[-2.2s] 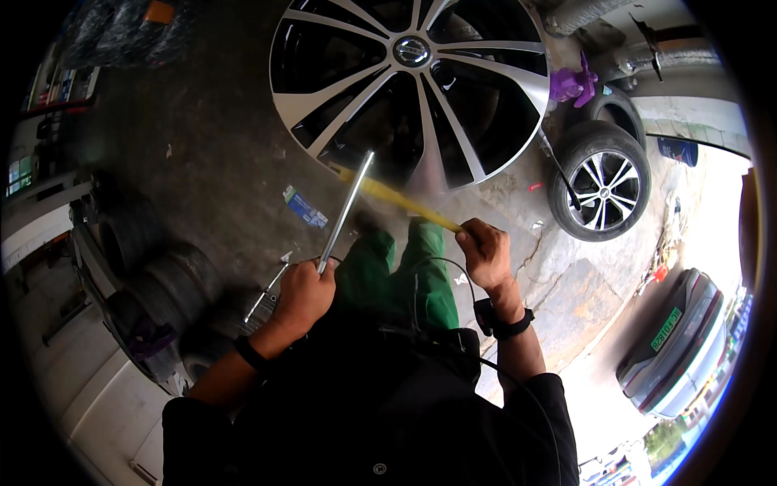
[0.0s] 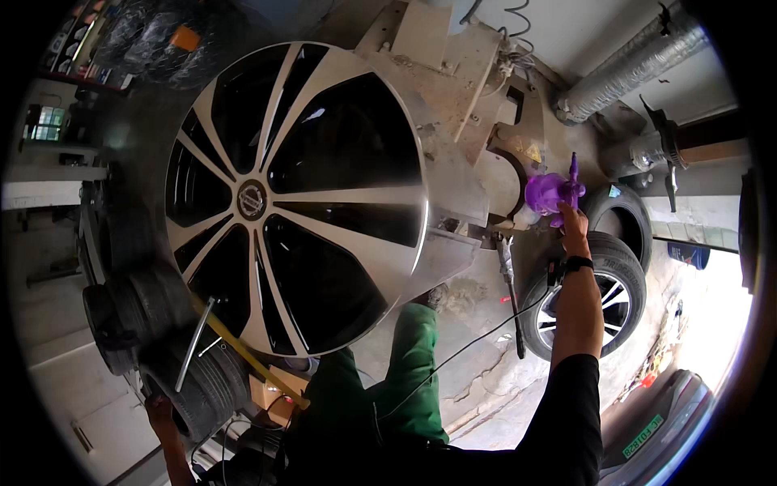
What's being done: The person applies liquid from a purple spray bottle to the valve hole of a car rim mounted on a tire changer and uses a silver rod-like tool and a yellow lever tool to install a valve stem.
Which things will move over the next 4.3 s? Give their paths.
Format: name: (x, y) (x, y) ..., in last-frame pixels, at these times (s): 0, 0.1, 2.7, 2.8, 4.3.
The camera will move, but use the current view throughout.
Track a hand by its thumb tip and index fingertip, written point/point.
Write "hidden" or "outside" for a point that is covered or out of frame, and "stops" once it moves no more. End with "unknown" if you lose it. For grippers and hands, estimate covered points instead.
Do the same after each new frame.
purple spray bottle: (550, 193) (546, 194) (209, 389) (208, 389) (528, 198)
left hand: (166, 399)/(162, 393) (169, 410)/(165, 406) (235, 413)/(233, 409) (235, 413)/(233, 409) (241, 435)/(239, 431)
right hand: (564, 200)/(563, 203) (562, 205)/(559, 206) (240, 412)/(253, 391) (241, 411)/(252, 393) (540, 216)/(541, 214)

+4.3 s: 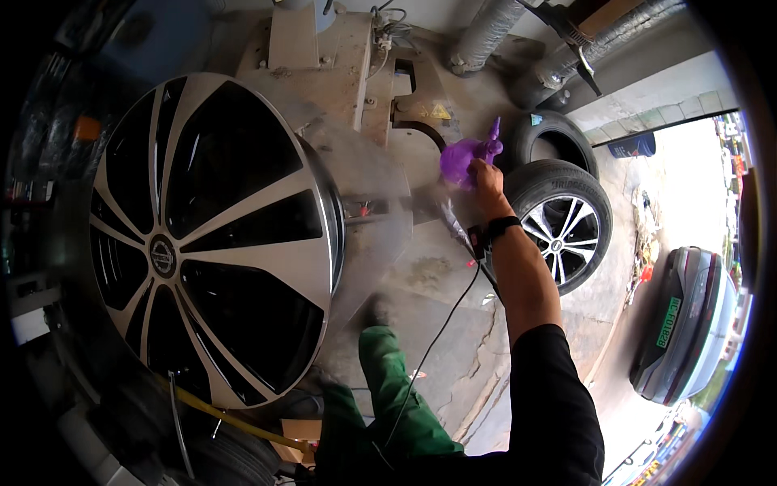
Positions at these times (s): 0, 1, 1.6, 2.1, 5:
purple spray bottle: (464, 159) (224, 411) hidden hidden hidden
silver rod valve tool: (177, 425) (177, 425) (205, 442) (203, 442) (207, 419)
yellow lever tool: (233, 420) (233, 420) (233, 420) (233, 420) (213, 390)
left hand: outside (246, 412)/(230, 404) (236, 355)/(213, 344) (236, 347)/(216, 342) (229, 456)/(225, 440)
right hand: (483, 173)/(483, 171) (236, 402)/(212, 379) (210, 359)/(184, 346) (208, 346)/(190, 341) (281, 408)/(274, 392)

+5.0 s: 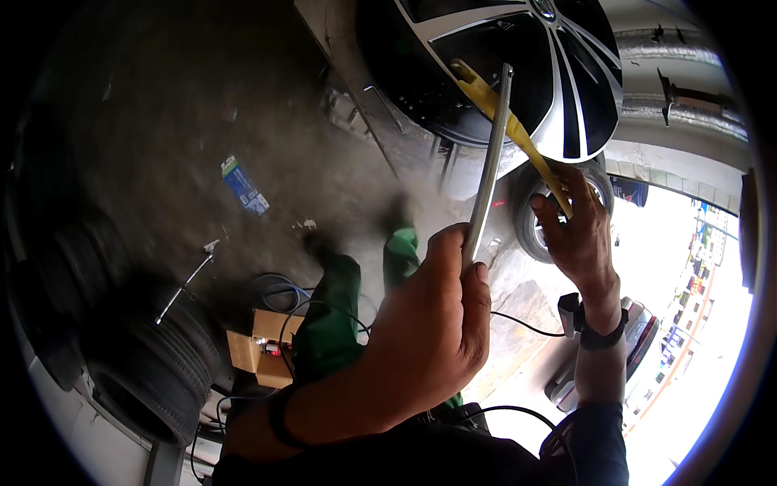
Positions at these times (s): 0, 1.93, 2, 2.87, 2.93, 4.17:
silver rod valve tool: (489, 176) (486, 172) (485, 172) (486, 171) (487, 171) (511, 185)
yellow lever tool: (516, 131) (512, 119) (512, 119) (521, 115) (521, 115) (581, 193)
left hand: (479, 272)/(474, 237) (466, 264)/(446, 269) (465, 263)/(445, 269) (456, 263)/(438, 268) (454, 260)/(436, 263) (537, 295)/(494, 231)
right hand: (538, 193)/(554, 166) (538, 176)/(545, 182) (539, 176)/(545, 181) (543, 177)/(546, 163) (544, 176)/(547, 162) (556, 242)/(536, 263)

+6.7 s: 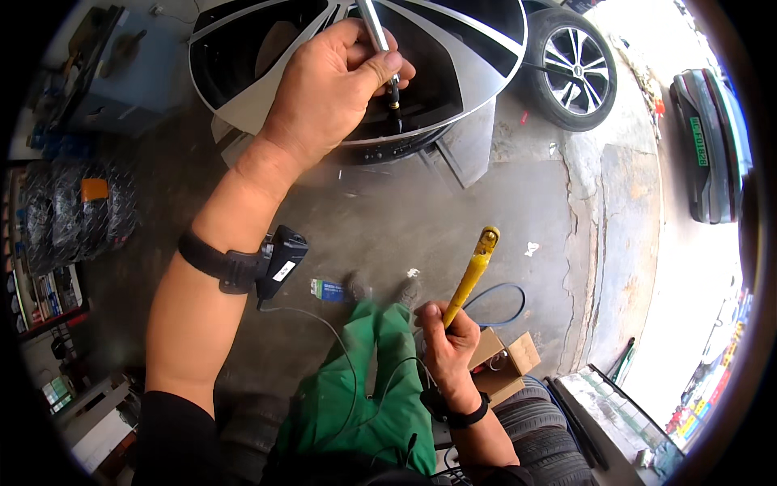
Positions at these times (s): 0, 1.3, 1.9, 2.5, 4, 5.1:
silver rod valve tool: (375, 30) outside outside outside (418, 19) outside
yellow lever tool: (470, 277) outside outside outside hidden (466, 143)
left hand: (403, 62)/(403, 54) (394, 123)/(389, 80) (393, 125)/(378, 120) (395, 117)/(381, 114) (410, 116)/(405, 102) (349, 94)/(351, 86)
right hand: (430, 307)/(423, 312) outside (364, 20)/(391, 2) outside outside (450, 127)/(425, 140)

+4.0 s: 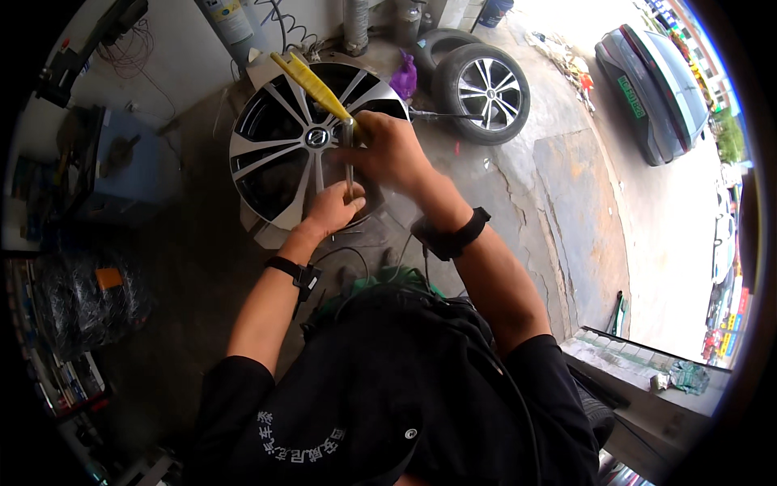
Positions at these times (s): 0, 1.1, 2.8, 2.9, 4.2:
silver rod valve tool: (350, 160) (279, 133) (305, 109) (303, 111) hidden
yellow lever tool: (318, 91) (393, 203) (386, 197) (389, 196) (353, 176)
left hand: (359, 199)/(355, 191) (326, 198)/(325, 194) (332, 187)/(336, 184) (333, 187)/(337, 183) (353, 198)/(344, 196)
right hand: (335, 156)/(358, 139) (381, 199)/(370, 209) (361, 204)/(364, 199) (366, 206)/(372, 200) (349, 202)/(351, 203)

